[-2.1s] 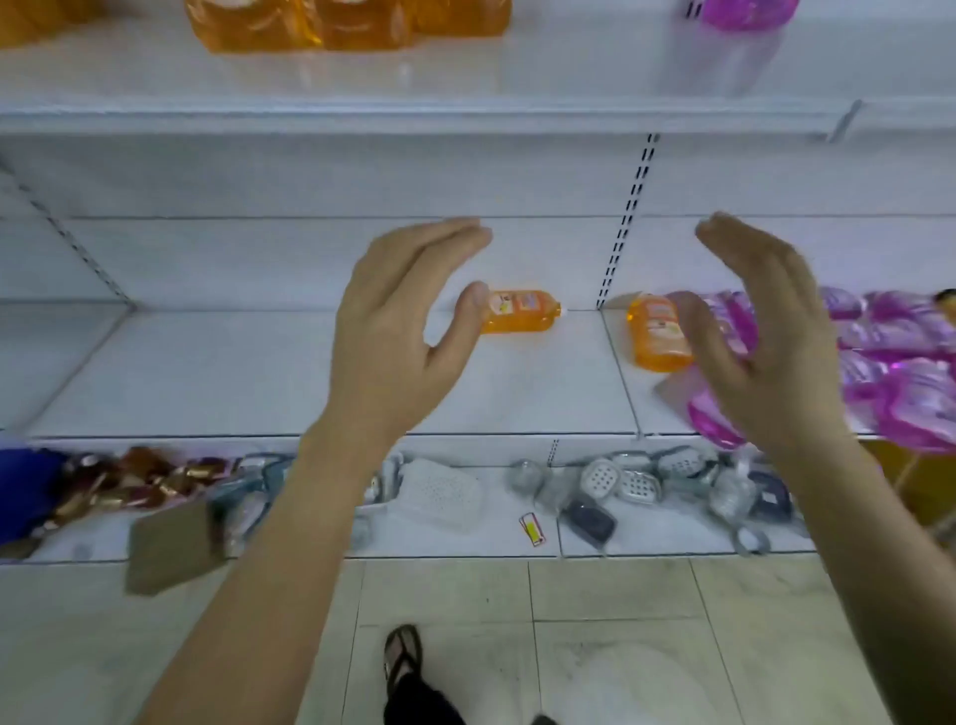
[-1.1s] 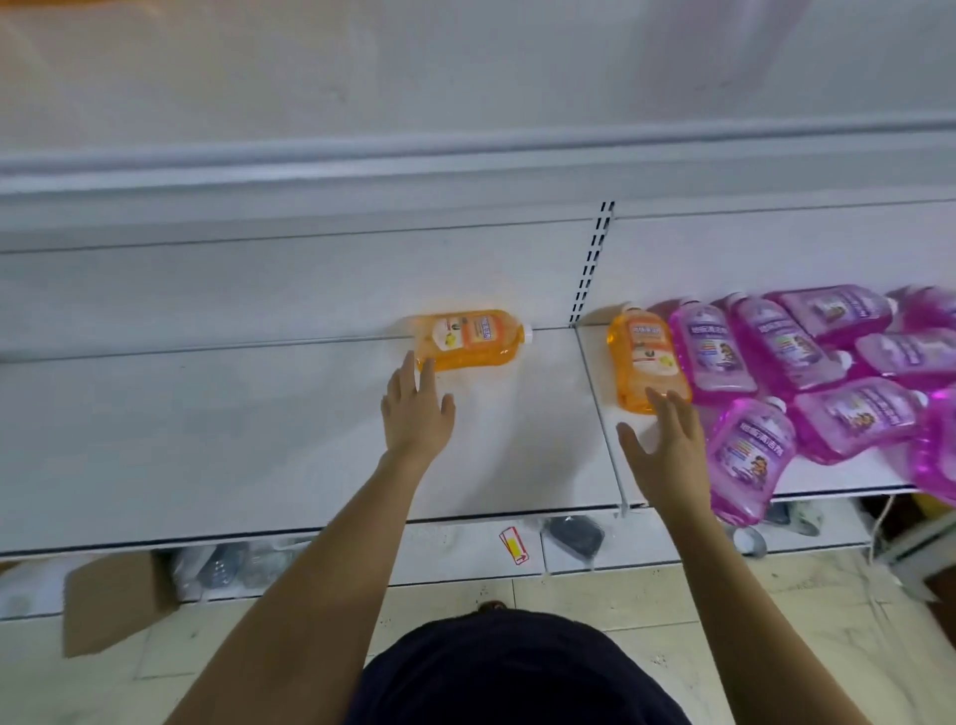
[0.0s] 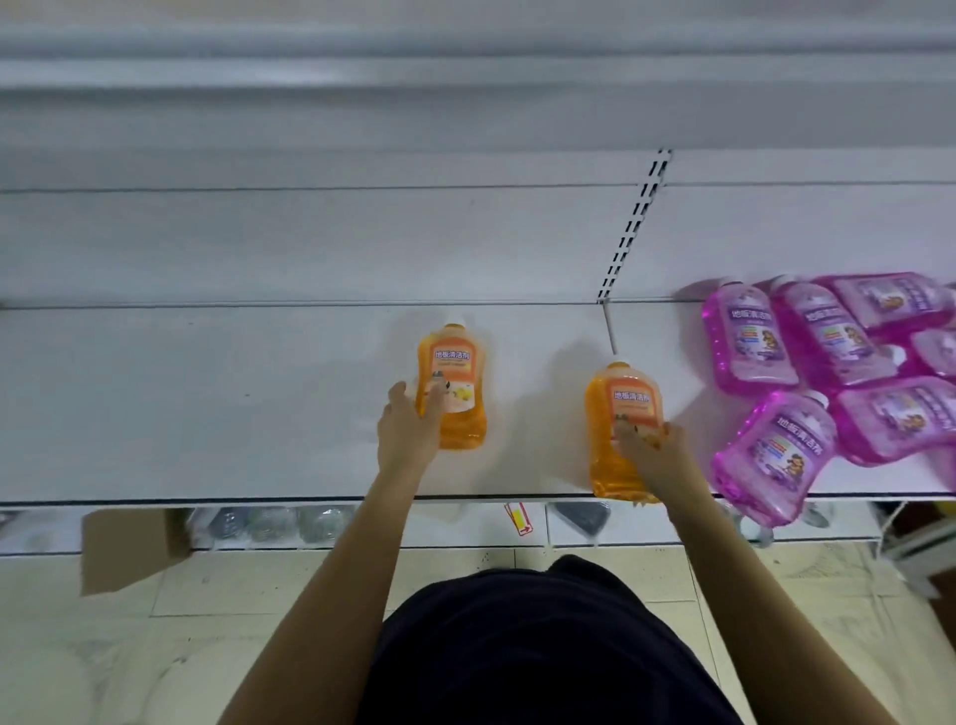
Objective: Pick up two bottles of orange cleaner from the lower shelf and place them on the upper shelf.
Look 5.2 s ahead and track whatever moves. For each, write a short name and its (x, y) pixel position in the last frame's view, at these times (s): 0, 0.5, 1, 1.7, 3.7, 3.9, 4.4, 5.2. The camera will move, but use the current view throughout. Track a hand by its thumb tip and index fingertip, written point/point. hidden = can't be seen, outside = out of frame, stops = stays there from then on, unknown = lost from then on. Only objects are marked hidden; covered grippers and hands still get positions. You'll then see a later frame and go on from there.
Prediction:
orange floor cleaner bottle with white cap: (451, 389) (449, 421) (452, 539) hidden outside hidden hidden hidden
orange floor cleaner bottle with white cap: (624, 431) (626, 479) (723, 647) hidden outside stops
left hand: (438, 381)/(407, 382) (453, 410)/(443, 424) (456, 562)/(434, 539) unknown
right hand: (605, 420)/(629, 430) (602, 476)/(623, 482) (692, 671)/(699, 638) unknown

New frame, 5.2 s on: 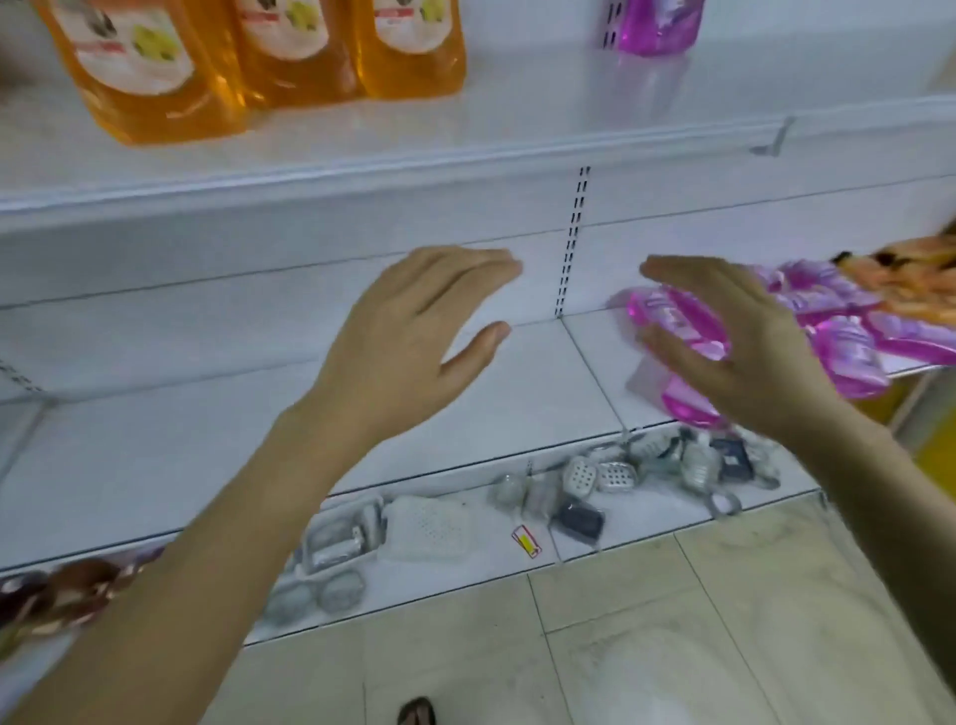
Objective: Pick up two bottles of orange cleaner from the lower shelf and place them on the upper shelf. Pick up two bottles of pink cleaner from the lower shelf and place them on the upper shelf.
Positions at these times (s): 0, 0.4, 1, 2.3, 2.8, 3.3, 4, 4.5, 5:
pink floor cleaner bottle: (695, 392) (695, 392) (695, 392) (638, 398) (644, 404) (671, 394) outside outside outside
pink floor cleaner bottle: hidden (774, 347) (774, 347) (758, 370) (772, 394) (865, 427) outside outside outside
left hand: (496, 308)/(505, 259) (685, 467)/(662, 439) (693, 377)/(672, 361) (646, 386)/(642, 399) (653, 396)/(640, 412) (677, 400)/(652, 391) outside outside outside
right hand: (640, 326)/(635, 270) (771, 492)/(775, 463) (810, 429)/(826, 415) (751, 376)/(777, 359) (768, 391)/(770, 402) (870, 434)/(847, 427) outside outside outside

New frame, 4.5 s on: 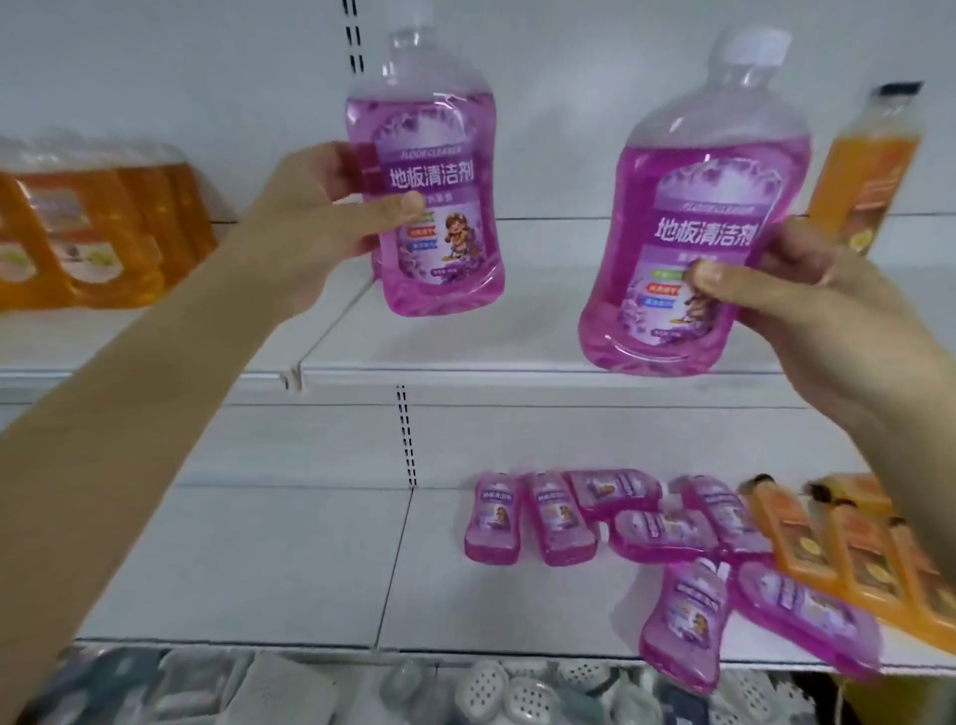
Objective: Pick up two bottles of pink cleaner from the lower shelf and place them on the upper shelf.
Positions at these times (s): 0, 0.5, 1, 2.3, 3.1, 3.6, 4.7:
pink floor cleaner bottle: (427, 179) (470, 213) (474, 209) (469, 203) (473, 210) stops
pink floor cleaner bottle: (696, 221) (588, 206) (565, 211) (544, 204) (547, 195) stops
left hand: (424, 203)/(414, 163) (463, 230)/(456, 199) (475, 217)/(464, 113) (439, 251)/(465, 200) (503, 554)/(487, 497) outside/(477, 677) (506, 523)/(483, 498)
right hand: (707, 268)/(689, 225) (586, 228)/(596, 197) (561, 228)/(574, 207) (569, 279)/(543, 228) (747, 576)/(747, 495) outside (658, 602)/(705, 576)

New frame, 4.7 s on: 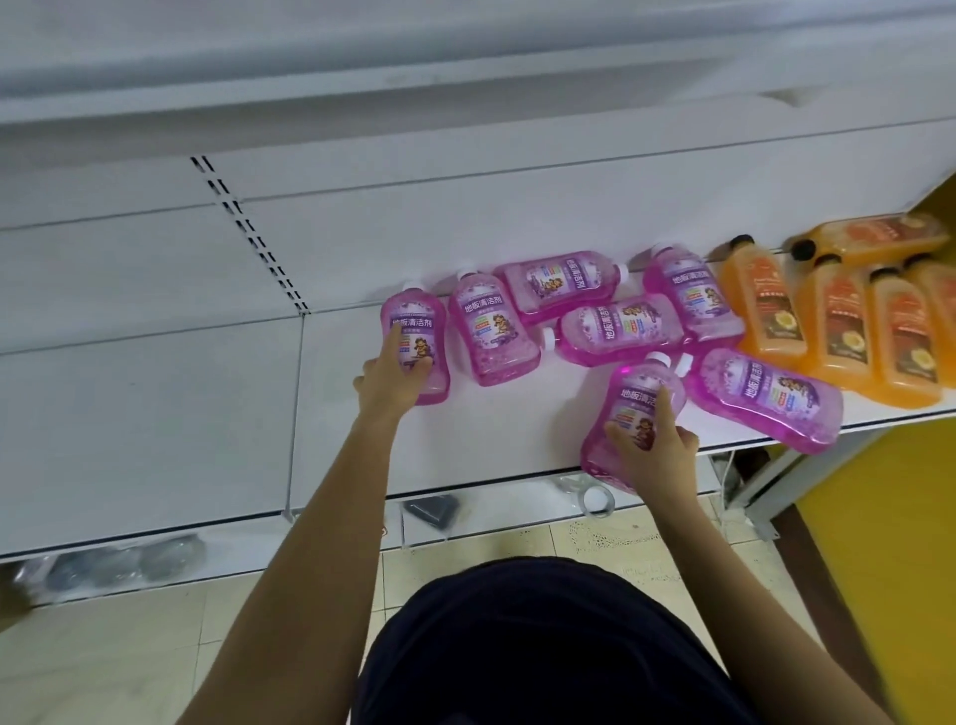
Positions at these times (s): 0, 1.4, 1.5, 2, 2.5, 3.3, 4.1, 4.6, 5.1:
pink floor cleaner bottle: (414, 344) (346, 506) (324, 539) hidden hidden outside outside outside outside
pink floor cleaner bottle: (633, 419) (611, 557) (648, 567) outside hidden outside outside outside outside
left hand: (426, 354)/(393, 324) (342, 541)/(326, 509) (323, 589)/(302, 549) unknown
right hand: (612, 422)/(666, 383) (601, 631)/(622, 578) (642, 668)/(663, 602) unknown

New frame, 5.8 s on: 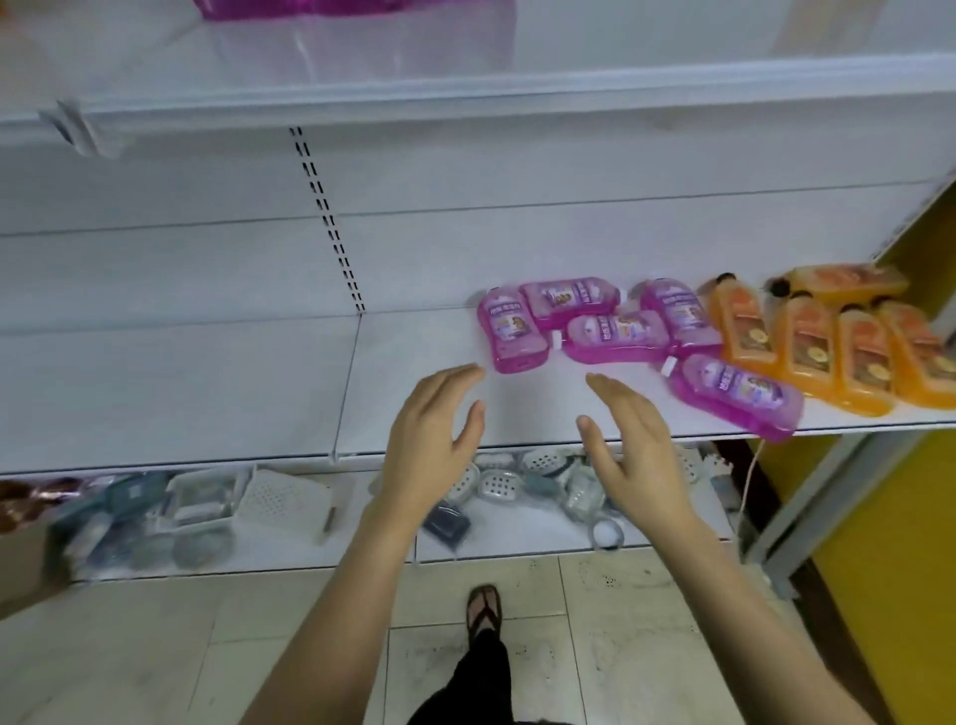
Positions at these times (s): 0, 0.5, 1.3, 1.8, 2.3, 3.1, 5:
pink floor cleaner bottle: (511, 329) (511, 329) (475, 347) (452, 369) (439, 403) (311, 432) outside
pink floor cleaner bottle: (614, 336) (614, 336) (581, 342) (570, 372) (566, 427) (701, 428) outside
left hand: (479, 400)/(479, 371) (505, 353)/(500, 338) (474, 357)/(438, 348) (447, 359)/(444, 377) (433, 400)/(430, 407) (306, 488)/(300, 402) outside
right hand: (582, 417)/(585, 380) (607, 369)/(621, 350) (589, 352)/(598, 338) (564, 369)/(580, 382) (557, 432)/(580, 428) (746, 523)/(724, 414) outside

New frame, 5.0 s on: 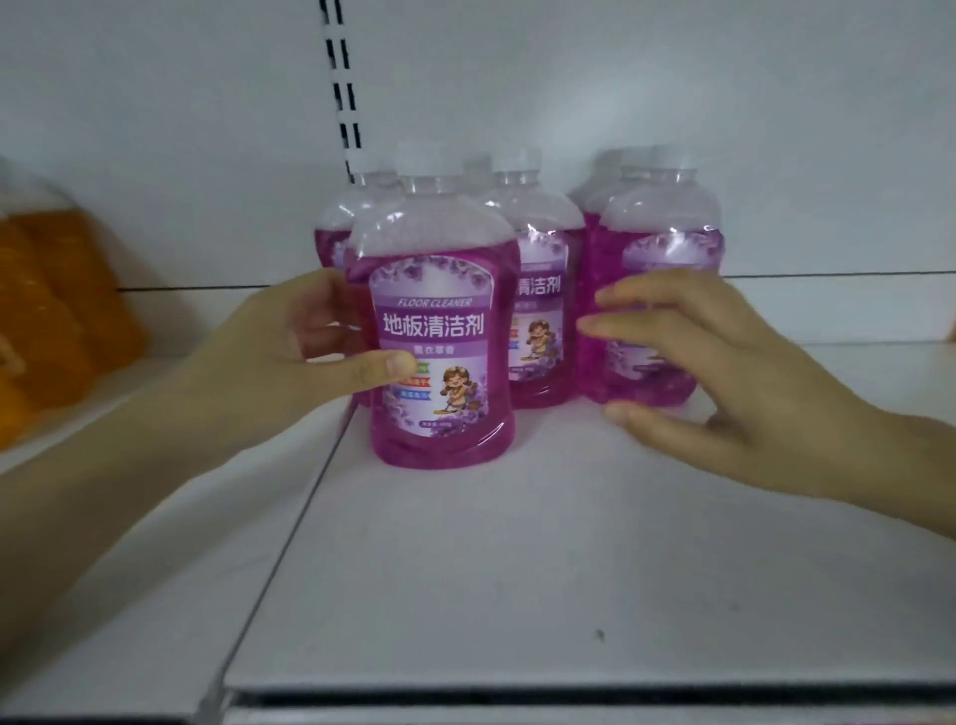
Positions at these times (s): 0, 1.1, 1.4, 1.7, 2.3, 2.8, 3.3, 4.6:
pink floor cleaner bottle: (435, 314) (379, 315) (383, 324) (383, 324) hidden hidden hidden hidden
pink floor cleaner bottle: (687, 617) (687, 617) (687, 617) (687, 617) (687, 617) (687, 617) (695, 614) outside
left hand: (420, 359)/(399, 293) (363, 358)/(370, 293) (332, 317)/(273, 210) (589, 486)/(537, 353) outside outside/(711, 717) (699, 656)/(669, 587) outside
right hand: (600, 387)/(582, 309) (462, 480)/(441, 426) (532, 500)/(488, 418) (859, 684)/(744, 518) outside outside outside outside

